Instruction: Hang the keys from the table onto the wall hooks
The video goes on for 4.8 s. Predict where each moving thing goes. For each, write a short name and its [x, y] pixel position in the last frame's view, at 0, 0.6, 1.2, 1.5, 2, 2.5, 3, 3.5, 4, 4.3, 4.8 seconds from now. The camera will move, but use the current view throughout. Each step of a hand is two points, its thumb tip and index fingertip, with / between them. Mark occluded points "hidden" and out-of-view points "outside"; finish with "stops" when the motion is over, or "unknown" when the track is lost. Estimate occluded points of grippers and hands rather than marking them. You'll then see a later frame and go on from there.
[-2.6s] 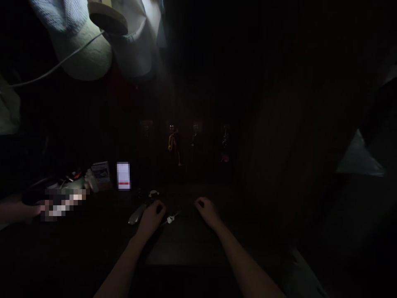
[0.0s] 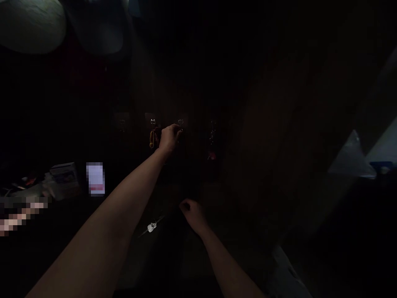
small bunch of silver keys: [151, 227] [151, 227] [151, 227] [151, 227] [151, 227] [153, 223] [155, 222] [159, 219] [173, 214] [177, 204] [177, 204]
left hand: [181, 132]/[182, 129] [177, 150]/[174, 139] [168, 191]/[167, 183] [156, 200]/[157, 193] [148, 216]/[150, 211] [153, 224]/[153, 225] [152, 219]/[155, 219] [153, 221]/[157, 217] [150, 212]/[153, 215] stops
right hand: [181, 205]/[178, 206] [181, 205]/[178, 208] [181, 204]/[178, 208] [181, 205]/[178, 207] [181, 205]/[178, 207] [180, 204]/[178, 208] [160, 221]/[156, 218] [161, 218]/[160, 220] [174, 203]/[176, 206] [176, 201]/[176, 204] [180, 199]/[181, 193]

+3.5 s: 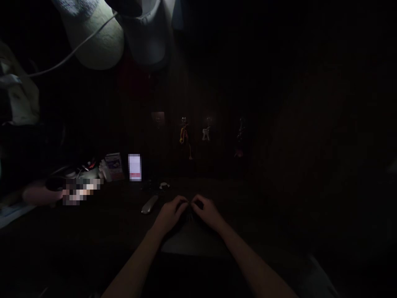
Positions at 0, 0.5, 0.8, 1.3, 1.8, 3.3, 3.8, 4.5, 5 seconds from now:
small bunch of silver keys: [190, 204] [202, 202] [205, 194] [206, 194] [206, 190] [209, 135] stops
left hand: [186, 205]/[188, 203] [182, 198]/[183, 201] [182, 197]/[182, 201] [181, 197]/[182, 200] [181, 197]/[182, 198] [181, 196]/[181, 197] [180, 195]/[181, 197] [180, 195]/[180, 197] [180, 200]/[184, 200]
right hand: [192, 204]/[191, 205] [203, 193]/[204, 196] [205, 191]/[204, 194] [210, 189]/[209, 184] [210, 187]/[209, 181] [210, 131]/[208, 128] [213, 147]/[215, 139] [213, 192]/[209, 187] [210, 200]/[205, 199]

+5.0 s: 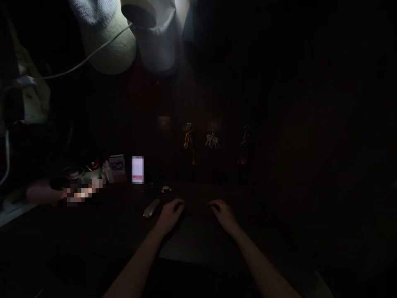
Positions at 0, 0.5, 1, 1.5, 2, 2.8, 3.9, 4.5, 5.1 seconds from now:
black key on a ring: hidden hidden hidden hidden hidden [165, 189] [159, 173] [157, 153] [163, 136]
silver car key fob with white charm: [152, 208] [155, 211] [159, 214] [170, 229] stops
left hand: [182, 206]/[186, 205] [165, 187]/[166, 183] [172, 192]/[167, 187] [177, 196]/[176, 196] [175, 191]/[177, 191] [163, 183]/[165, 188] [157, 171]/[157, 167] [156, 149]/[156, 146] [163, 133]/[162, 131]

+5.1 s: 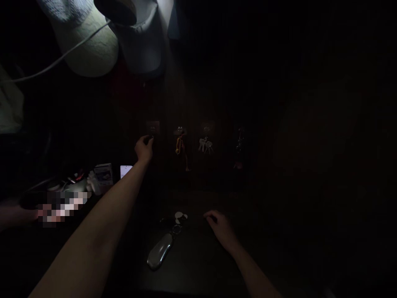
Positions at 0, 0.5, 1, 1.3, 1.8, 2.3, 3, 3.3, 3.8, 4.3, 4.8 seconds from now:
black key with a metal ring: [164, 221] [164, 221] [164, 221] [164, 221] [164, 221] [161, 220] [155, 220] [148, 215] [144, 211] [144, 194] [144, 174]
left hand: [153, 139]/[151, 136] [157, 143]/[151, 141] [159, 171]/[151, 165] [157, 192]/[153, 186] [159, 214]/[161, 215] [160, 223]/[161, 222] [149, 214]/[151, 207] [146, 209]/[146, 203] [143, 207]/[144, 201] [146, 190]/[143, 188] [146, 169]/[144, 165]

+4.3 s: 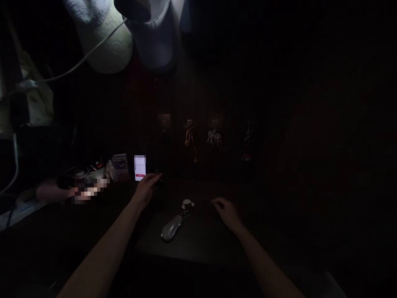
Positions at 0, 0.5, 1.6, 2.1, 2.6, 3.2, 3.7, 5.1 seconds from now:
black key with a metal ring: [158, 179] [158, 162] [166, 137] [167, 143] stops
silver car key fob with white charm: [172, 228] [172, 228] [172, 228] [172, 228] [172, 228] [172, 228] hidden [174, 207]
left hand: [159, 176]/[156, 175] [158, 158]/[156, 155] [164, 135]/[162, 132] [164, 143]/[161, 139] [166, 160]/[165, 156] [185, 201]/[187, 200] [186, 219]/[188, 218] [176, 193]/[175, 186]

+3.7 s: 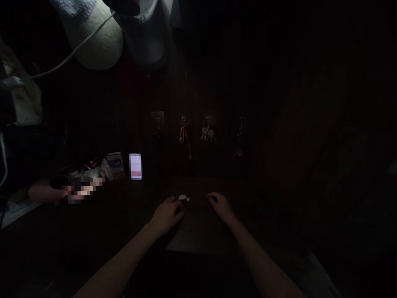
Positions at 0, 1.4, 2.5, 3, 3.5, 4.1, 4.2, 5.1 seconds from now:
silver car key fob with white charm: hidden [170, 202] [159, 175] [157, 149] [155, 143] [157, 146] stops
left hand: [181, 213]/[183, 213] [171, 188]/[170, 181] [161, 162]/[157, 155] [157, 136]/[154, 131] [158, 130]/[156, 124] [161, 135]/[156, 129] [158, 135]/[155, 131] [168, 183]/[168, 181]

